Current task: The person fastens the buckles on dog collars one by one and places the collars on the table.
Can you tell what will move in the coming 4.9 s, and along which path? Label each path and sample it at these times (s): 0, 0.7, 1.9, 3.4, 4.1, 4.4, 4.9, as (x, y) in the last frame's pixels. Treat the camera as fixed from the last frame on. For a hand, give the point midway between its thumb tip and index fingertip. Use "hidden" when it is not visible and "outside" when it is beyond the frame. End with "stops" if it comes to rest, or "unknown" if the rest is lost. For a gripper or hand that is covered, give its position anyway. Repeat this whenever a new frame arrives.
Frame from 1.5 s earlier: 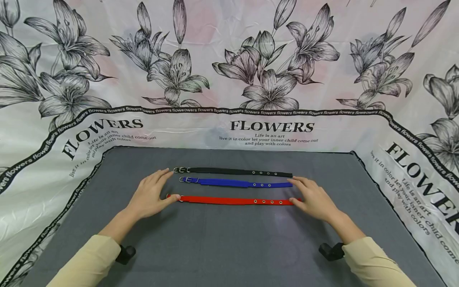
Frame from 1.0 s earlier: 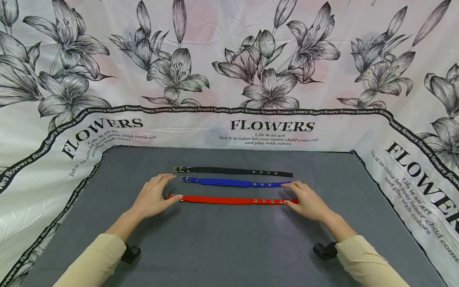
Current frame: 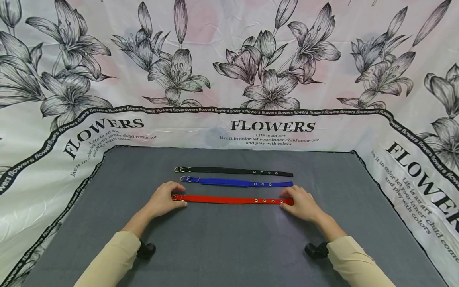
red dog collar: (232, 201) (232, 201) (231, 197) (233, 186) (233, 196) (234, 202) (233, 212)
left hand: (191, 196) (191, 199) (188, 196) (180, 181) (180, 175) (183, 177) (188, 174)
right hand: (284, 200) (285, 201) (285, 198) (294, 184) (293, 179) (290, 178) (282, 175)

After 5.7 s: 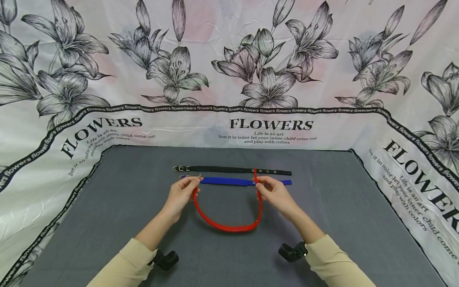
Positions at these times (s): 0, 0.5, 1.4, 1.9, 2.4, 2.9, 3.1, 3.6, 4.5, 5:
red dog collar: (231, 229) (232, 231) (232, 237) (229, 238) (231, 239) (231, 237) (230, 237) (230, 237) (232, 235) (232, 232)
left hand: (205, 179) (214, 182) (227, 187) (228, 189) (231, 195) (231, 189) (230, 189) (231, 191) (229, 182) (227, 180)
right hand: (258, 182) (247, 187) (237, 195) (237, 195) (237, 194) (237, 194) (237, 194) (237, 194) stops

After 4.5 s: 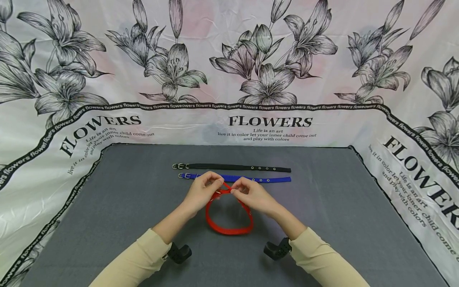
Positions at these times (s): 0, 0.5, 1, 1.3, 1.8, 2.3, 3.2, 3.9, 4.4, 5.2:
red dog collar: (231, 232) (231, 229) (232, 233) (234, 233) (228, 231) (225, 228) (223, 227) (221, 227) (223, 229) (225, 225)
right hand: (234, 191) (235, 188) (232, 187) (235, 184) (237, 178) (237, 178) (238, 190) stops

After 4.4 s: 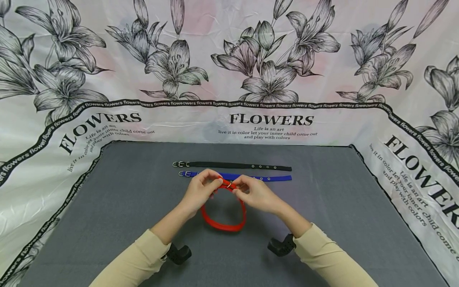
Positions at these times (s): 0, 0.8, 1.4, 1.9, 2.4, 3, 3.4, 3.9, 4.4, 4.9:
left hand: (227, 179) (221, 173) (230, 178) (228, 175) (233, 185) (234, 185) (234, 186) (233, 183) (230, 185) (229, 182)

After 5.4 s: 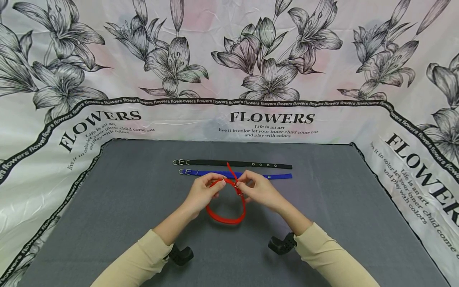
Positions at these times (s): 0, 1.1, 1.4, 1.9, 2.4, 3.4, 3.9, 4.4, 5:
right hand: (240, 184) (240, 174) (242, 174) (242, 183) (240, 188) (241, 183) (240, 188) stops

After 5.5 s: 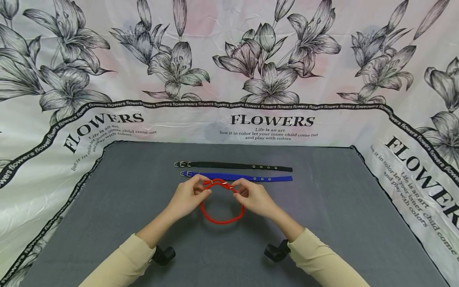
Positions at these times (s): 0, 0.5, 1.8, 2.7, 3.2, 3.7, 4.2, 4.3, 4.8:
red dog collar: (221, 222) (206, 224) (177, 223) stops
left hand: (214, 186) (200, 192) (173, 194) (171, 196) (168, 187) (180, 176) (194, 169) (196, 169) (204, 171)
right hand: (236, 191) (224, 193) (199, 196) (196, 197) (208, 186) (228, 178) (251, 173) (254, 173) (270, 174)

